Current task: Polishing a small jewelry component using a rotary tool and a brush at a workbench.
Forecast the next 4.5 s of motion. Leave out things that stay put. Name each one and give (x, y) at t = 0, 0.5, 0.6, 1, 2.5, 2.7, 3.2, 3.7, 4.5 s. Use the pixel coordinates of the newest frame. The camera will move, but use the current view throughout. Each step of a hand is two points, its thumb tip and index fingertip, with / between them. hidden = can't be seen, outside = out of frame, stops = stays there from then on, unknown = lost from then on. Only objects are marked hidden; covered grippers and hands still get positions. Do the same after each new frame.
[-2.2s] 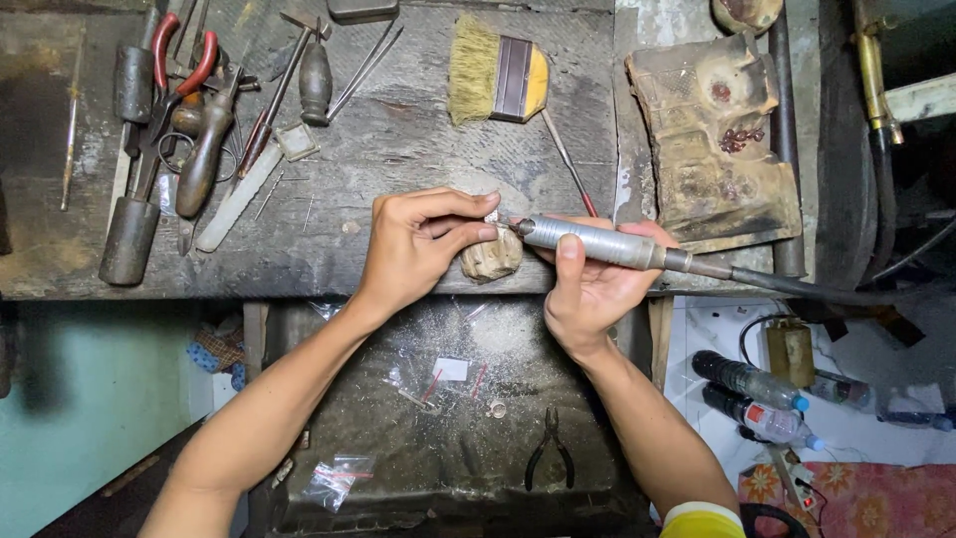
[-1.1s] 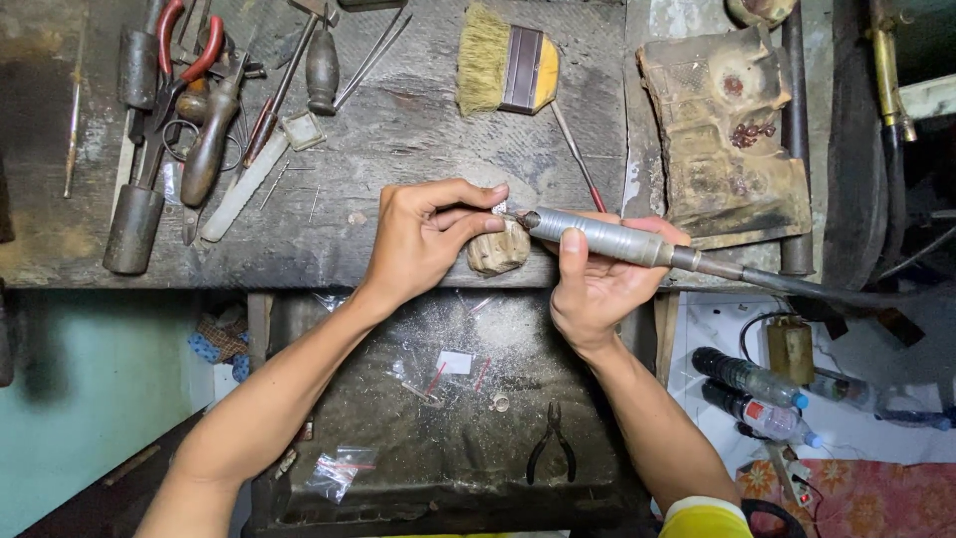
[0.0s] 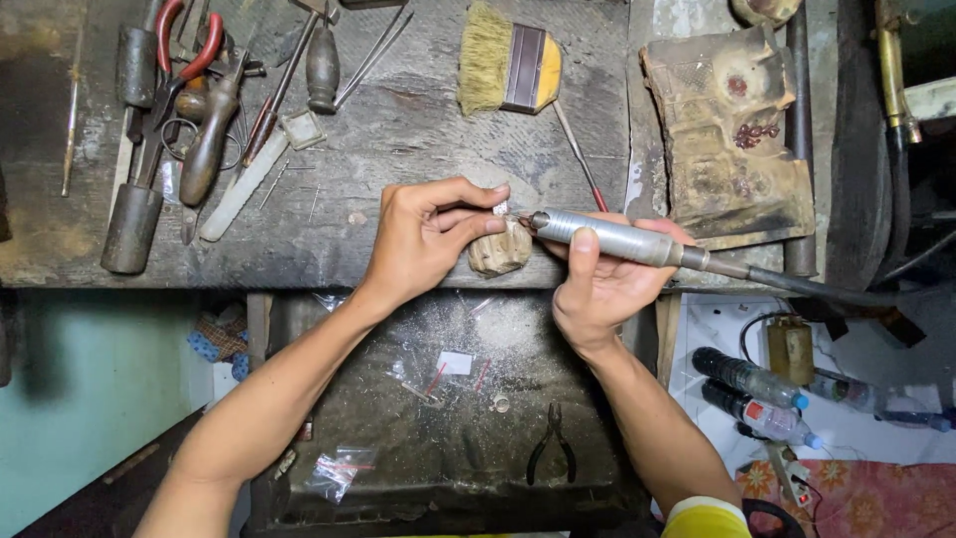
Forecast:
left hand: (503, 224)/(502, 202) (507, 225)/(506, 197) (508, 220)/(504, 173) (507, 227)/(502, 194) (502, 221)/(500, 195) (501, 221)/(500, 197) (500, 219)/(498, 195) (501, 220)/(499, 196) (506, 221)/(503, 180)

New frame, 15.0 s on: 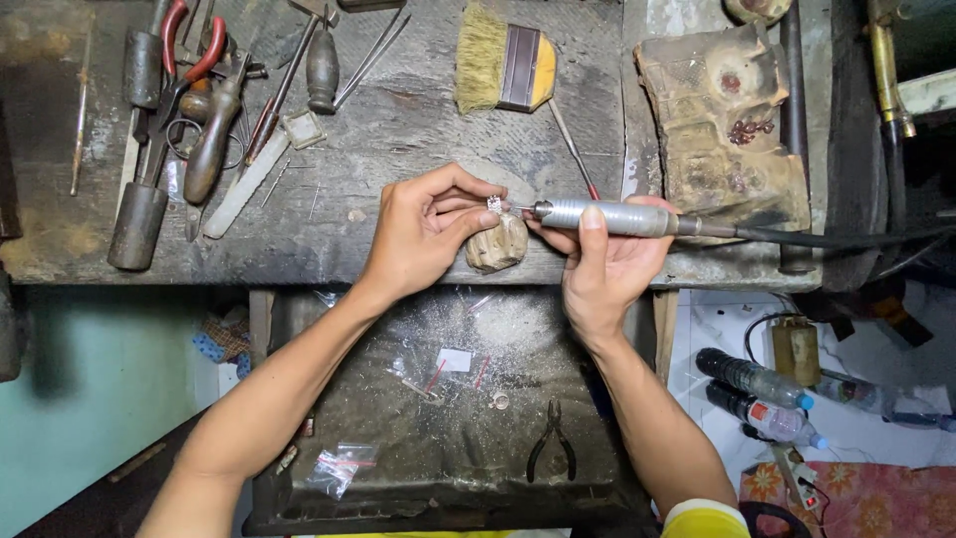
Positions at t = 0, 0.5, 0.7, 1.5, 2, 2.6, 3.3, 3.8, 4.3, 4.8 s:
silver rotary tool handpiece: (612, 218) (613, 217) (614, 215) (617, 210) (731, 116) stops
small silver ring: (494, 205) (493, 206) (489, 207) (496, 211) (484, 226) (455, 257) (430, 313) (413, 306) (409, 346) (426, 331)
wide brush with yellow handle: (505, 64) (505, 64) (505, 64) (505, 64) (505, 64) (505, 64) (507, 302) (479, 320) (463, 355) (474, 350)
left hand: (497, 215)/(495, 190) (497, 216)/(499, 197) (495, 216)/(497, 196) (499, 222)/(489, 203) (488, 233)/(475, 215) (466, 271)/(452, 243) (428, 318)/(422, 286) (413, 316)/(415, 296) (414, 350)/(421, 334) (433, 340)/(432, 326)
right hand: (592, 207)/(642, 194) (599, 206)/(645, 195) (598, 208)/(637, 195) (607, 205)/(639, 194) (797, 107)/(759, 120) (481, 96)/(535, 21) (551, 326)/(519, 310) (513, 340)/(496, 317) (469, 360)/(471, 345) (501, 370)/(501, 328)

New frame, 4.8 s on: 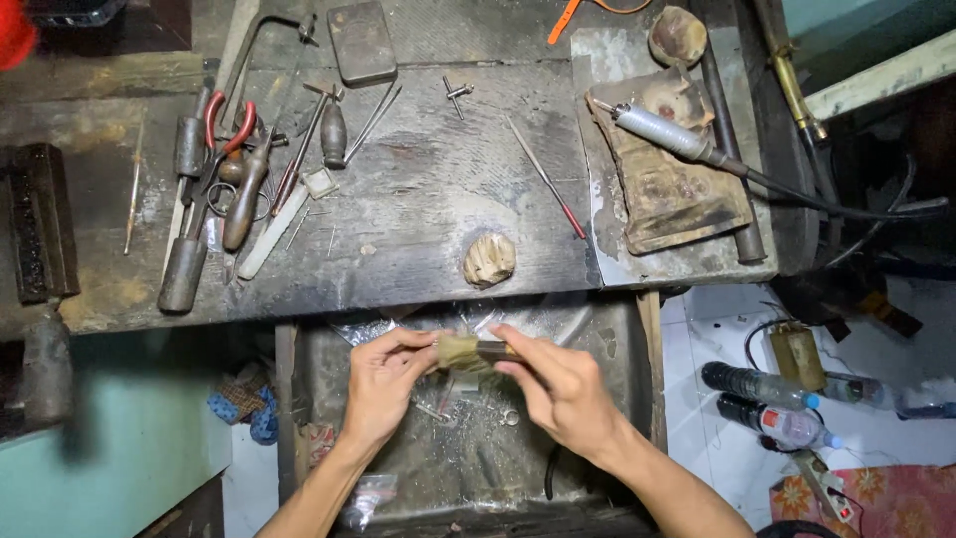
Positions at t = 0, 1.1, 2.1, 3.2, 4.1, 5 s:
small silver ring: (435, 345) (450, 368) (384, 330) (424, 353) (426, 351) (400, 339)
wide brush with yellow handle: (478, 351) (462, 185) (395, 296) (480, 269) (531, 299) (412, 286)
left hand: (441, 353)/(439, 340) (450, 376)/(447, 363) (383, 337)/(379, 313) (425, 363)/(424, 349) (427, 360)/(424, 347) (403, 350)/(396, 336)
right hand: (504, 368)/(500, 328) (499, 196)/(447, 178) (446, 312)/(402, 287) (554, 295)/(472, 268) (566, 332)/(523, 310) (482, 312)/(434, 292)

